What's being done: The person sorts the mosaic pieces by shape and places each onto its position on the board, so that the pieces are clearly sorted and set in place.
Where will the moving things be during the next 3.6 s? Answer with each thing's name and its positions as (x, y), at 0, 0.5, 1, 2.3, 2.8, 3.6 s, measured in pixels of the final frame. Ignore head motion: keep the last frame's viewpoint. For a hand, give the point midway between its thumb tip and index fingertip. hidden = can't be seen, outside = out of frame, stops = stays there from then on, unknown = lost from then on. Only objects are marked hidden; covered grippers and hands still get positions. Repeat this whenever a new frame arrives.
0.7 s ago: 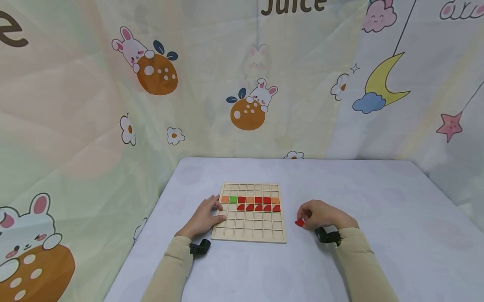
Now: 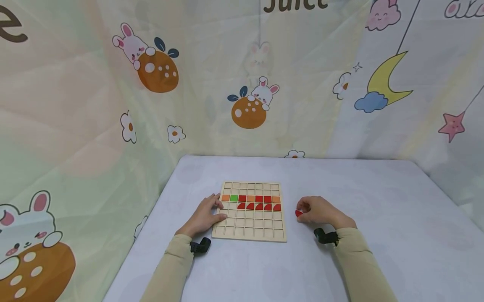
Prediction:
red quarter-circle mosaic piece: (299, 213) (298, 213) (297, 215) (282, 201) (265, 196) hidden
right hand: (301, 217) (299, 217) (301, 218) (285, 204) (267, 198) unknown

